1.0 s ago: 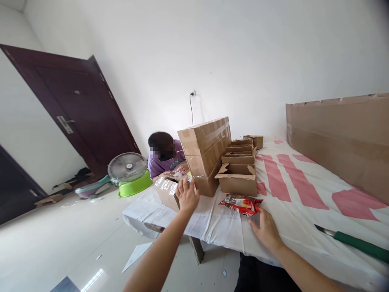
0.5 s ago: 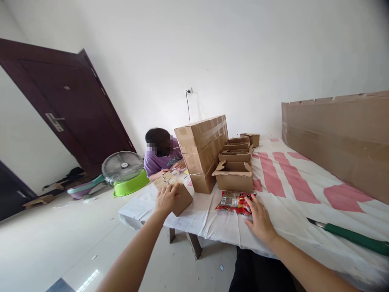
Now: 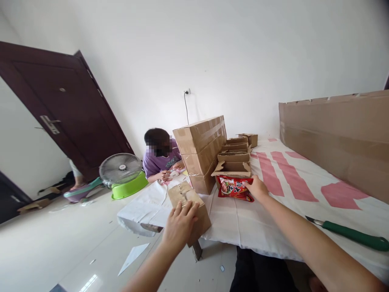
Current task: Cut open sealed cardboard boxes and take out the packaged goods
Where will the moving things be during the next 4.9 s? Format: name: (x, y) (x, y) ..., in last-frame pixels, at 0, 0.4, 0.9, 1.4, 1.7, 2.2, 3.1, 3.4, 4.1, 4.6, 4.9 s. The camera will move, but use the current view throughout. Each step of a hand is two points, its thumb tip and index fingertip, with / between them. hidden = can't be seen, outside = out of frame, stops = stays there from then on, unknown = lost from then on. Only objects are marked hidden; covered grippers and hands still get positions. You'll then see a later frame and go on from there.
small taped cardboard box: (190, 212) (198, 212) (209, 216) (228, 217) (256, 219) stops
green utility knife: (349, 233) (349, 233) (349, 233) (349, 233) (349, 233) (331, 222) (263, 199) (288, 199) (290, 201) (314, 200) (328, 226)
left hand: (192, 216)/(198, 204) (221, 221)/(220, 201) (196, 204)/(199, 200) (206, 206)/(209, 197) (229, 206)/(230, 195) (230, 206)/(231, 195) (229, 205)/(229, 193) (229, 205)/(228, 194) (230, 205)/(229, 194) (229, 203)/(226, 193) (229, 203)/(225, 192)
right hand: (244, 183)/(249, 180) (243, 183)/(247, 178) (226, 223)/(225, 201) (254, 226)/(249, 203) (296, 224)/(291, 200) (335, 224)/(325, 215) (270, 198)/(261, 202) (296, 200)/(287, 203) (294, 205)/(286, 206) (320, 202)/(316, 203) (332, 230)/(322, 220)

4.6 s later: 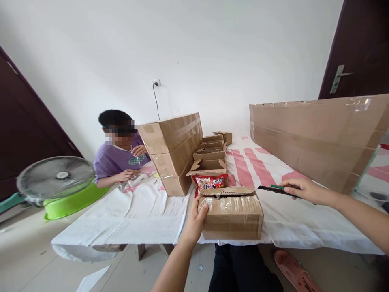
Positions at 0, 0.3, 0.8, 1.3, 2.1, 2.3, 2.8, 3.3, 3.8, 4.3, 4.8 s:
green utility knife: (278, 189) (287, 209) hidden hidden hidden hidden (295, 215) stops
left hand: (205, 202)/(202, 193) (205, 202)/(201, 191) (206, 201)/(202, 191) (189, 202)/(204, 210) (215, 212)/(220, 202) (215, 212)/(220, 202) (215, 213)/(219, 202) (214, 213)/(217, 201) (222, 228)/(220, 215) (211, 226)/(207, 202) (210, 225)/(202, 215)
right hand: (282, 189)/(279, 191) (290, 211)/(283, 204) (239, 191)/(234, 183) (218, 191)/(217, 193) (223, 198)/(222, 199) (225, 195)/(224, 197) (262, 181)/(260, 182) unknown

